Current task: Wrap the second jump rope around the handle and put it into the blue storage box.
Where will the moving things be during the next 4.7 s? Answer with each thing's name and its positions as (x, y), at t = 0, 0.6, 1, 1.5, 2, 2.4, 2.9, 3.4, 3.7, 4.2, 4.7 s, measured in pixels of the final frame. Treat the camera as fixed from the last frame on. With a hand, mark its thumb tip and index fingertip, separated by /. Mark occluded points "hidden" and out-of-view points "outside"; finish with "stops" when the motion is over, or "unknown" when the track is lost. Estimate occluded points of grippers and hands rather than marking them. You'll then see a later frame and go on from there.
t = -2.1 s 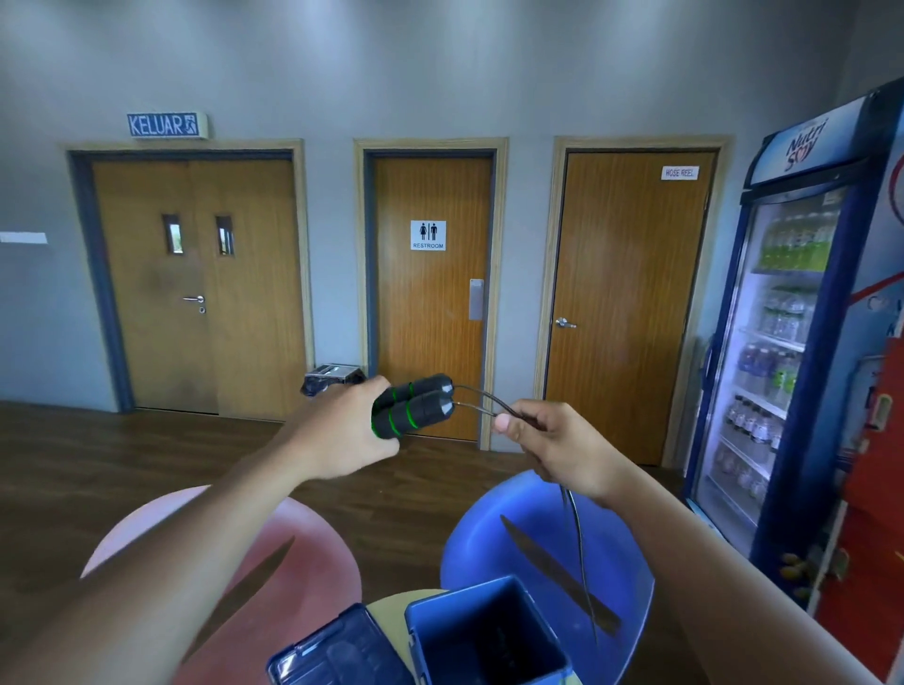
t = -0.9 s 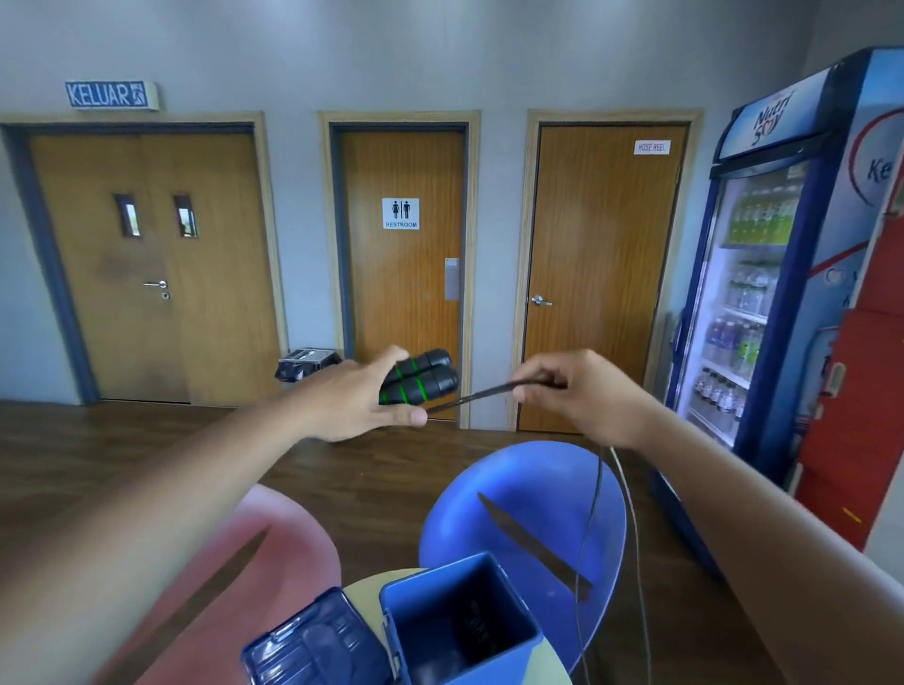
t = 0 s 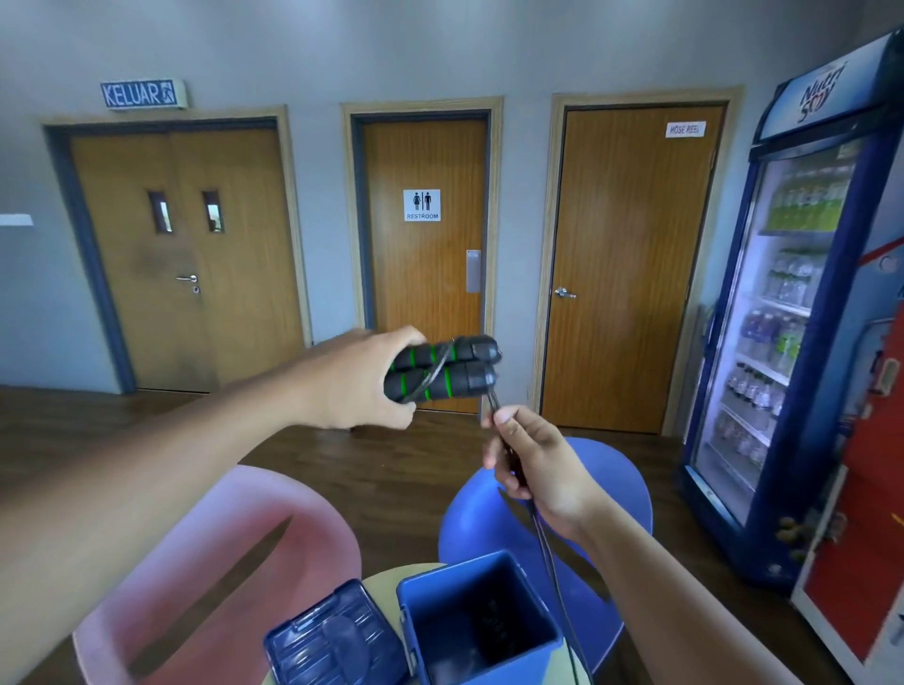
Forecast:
black jump rope with green-striped handles: (435, 370) (419, 360) (471, 458) (469, 376) (409, 376) (465, 459) (469, 354) (407, 342) (429, 419) (497, 391) (421, 363)
right hand: (497, 412)/(484, 430) (450, 432)/(456, 454) (493, 393)/(508, 418) (496, 415)/(478, 448) (468, 435)/(477, 457) (497, 393)/(509, 425) (493, 400)/(479, 424) (455, 461)/(444, 458) (483, 396)/(478, 411) (503, 405)/(503, 422) (465, 454)/(451, 462)

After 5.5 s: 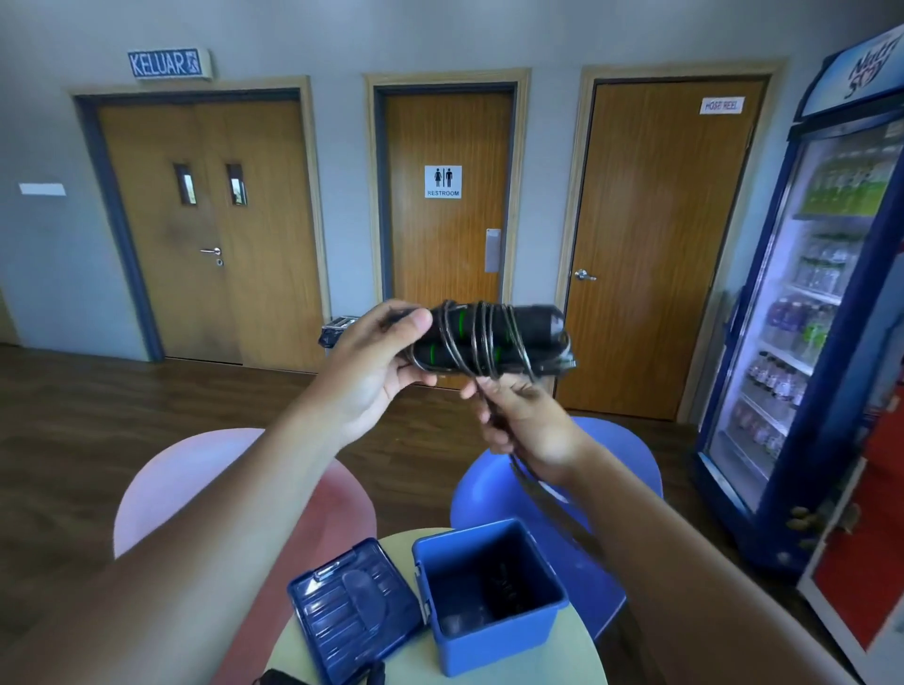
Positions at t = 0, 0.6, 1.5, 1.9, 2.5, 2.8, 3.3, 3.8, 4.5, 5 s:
black jump rope with green-striped handles: (477, 339) (437, 425) (423, 427) (416, 412) (414, 416) (430, 420) (422, 431) (428, 431) (428, 431) (436, 438)
left hand: (431, 315)/(431, 325) (431, 420)/(429, 403) (441, 376)/(451, 370) (443, 403)/(445, 354) (415, 368)/(447, 384) (441, 365)/(448, 382) (455, 418)/(460, 388) (447, 397)/(443, 356) (463, 390)/(473, 345) (473, 412)/(459, 373)
right hand: (476, 381)/(467, 399) (485, 401)/(484, 414) (458, 394)/(463, 406) (452, 399)/(454, 408) (454, 388)/(455, 392) (460, 384)/(456, 378) (450, 406)/(453, 380) (460, 383)/(456, 371) (476, 366)/(474, 382) (487, 396)/(478, 399)

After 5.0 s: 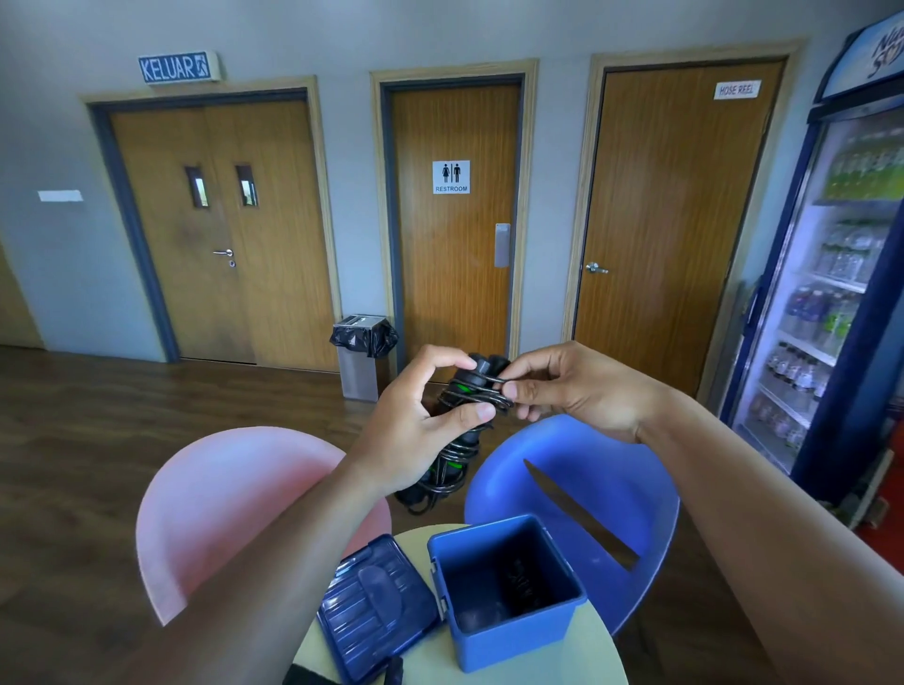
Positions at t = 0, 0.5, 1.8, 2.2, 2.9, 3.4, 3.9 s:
black jump rope with green-striped handles: (452, 435) (448, 425) (444, 420) (440, 407) (463, 406) (463, 404) (453, 370)
left hand: (488, 408)/(474, 369) (478, 389)/(463, 367) (460, 371)/(438, 368) (447, 344)/(436, 342) (467, 327)/(455, 336) (474, 329)/(470, 344) (459, 277)/(461, 295)
right hand: (502, 392)/(494, 394) (495, 370)/(499, 350) (483, 335)/(487, 343) (469, 357)/(479, 360) (486, 319)/(463, 342) (491, 314)/(471, 335) (488, 286)/(455, 307)

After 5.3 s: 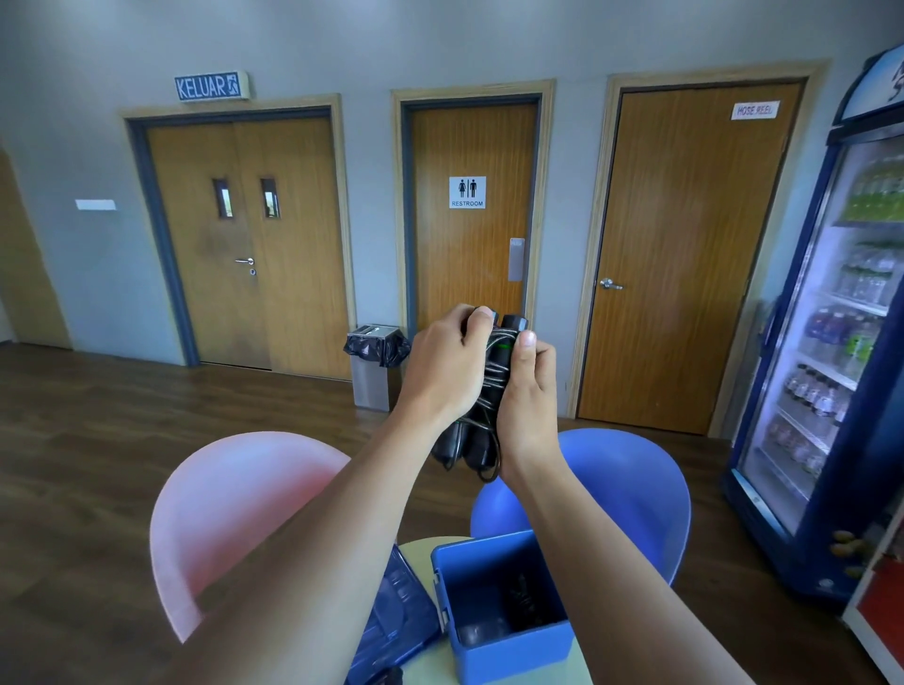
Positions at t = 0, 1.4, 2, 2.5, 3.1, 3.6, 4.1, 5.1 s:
black jump rope with green-striped handles: (483, 395) (422, 389) (379, 423) (397, 437) (491, 468) (503, 480) (506, 484) (497, 534)
left hand: (482, 305)/(496, 328) (383, 348)/(398, 369) (336, 364)/(332, 401) (362, 380)/(377, 407) (465, 426)/(473, 447) (470, 443)/(481, 456) (485, 434)/(495, 435) (487, 512)/(473, 512)
right hand: (528, 333)/(500, 351) (497, 369)/(483, 344) (445, 361)/(437, 377) (474, 398)/(467, 448) (541, 463)/(521, 490) (544, 483)/(524, 490) (550, 491)/(528, 502) (536, 549)/(519, 548)

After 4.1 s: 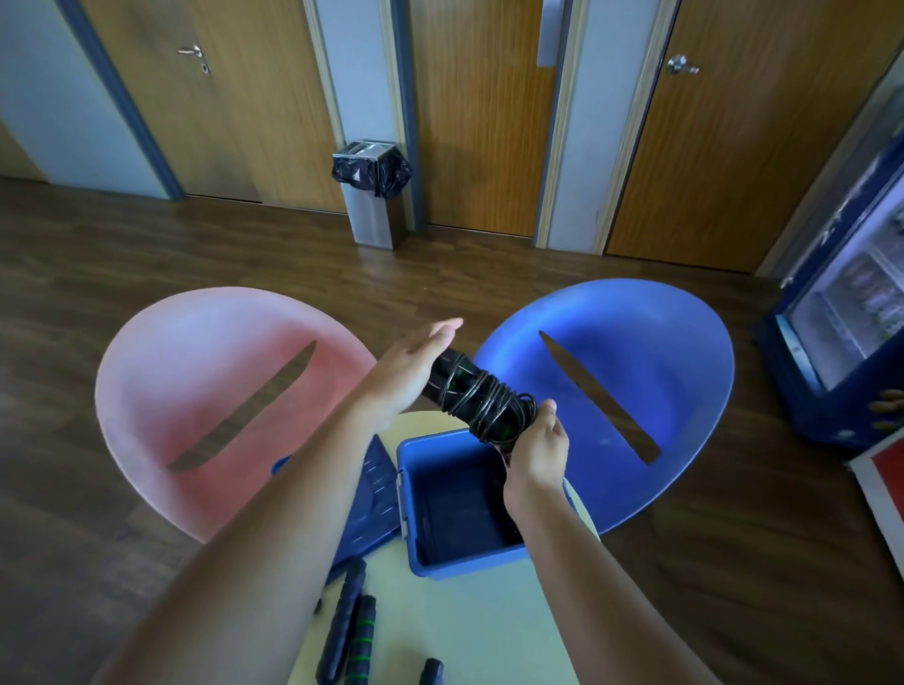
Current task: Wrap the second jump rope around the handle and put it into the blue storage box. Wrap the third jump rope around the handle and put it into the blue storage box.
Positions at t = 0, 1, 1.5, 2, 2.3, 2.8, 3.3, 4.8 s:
black jump rope with green-striped handles: (479, 400) (469, 446) (476, 501) (480, 514) (484, 508) (482, 501) (470, 506) (470, 506)
black jump rope with green-striped handles: (362, 641) (362, 641) (362, 641) (362, 641) (362, 641) (362, 641) (362, 641) (408, 649)
left hand: (449, 325)/(468, 321) (459, 417)/(441, 416) (468, 471)/(456, 483) (487, 487)/(467, 490) (501, 507)/(470, 488) (501, 502)/(462, 480) (427, 501)/(424, 489) outside/(358, 678)
right hand: (546, 403)/(512, 420) (521, 465)/(499, 461) (568, 488)/(566, 481) (574, 490)/(564, 480) (572, 488)/(565, 478) (573, 485)/(566, 480) (519, 511)/(510, 520) outside

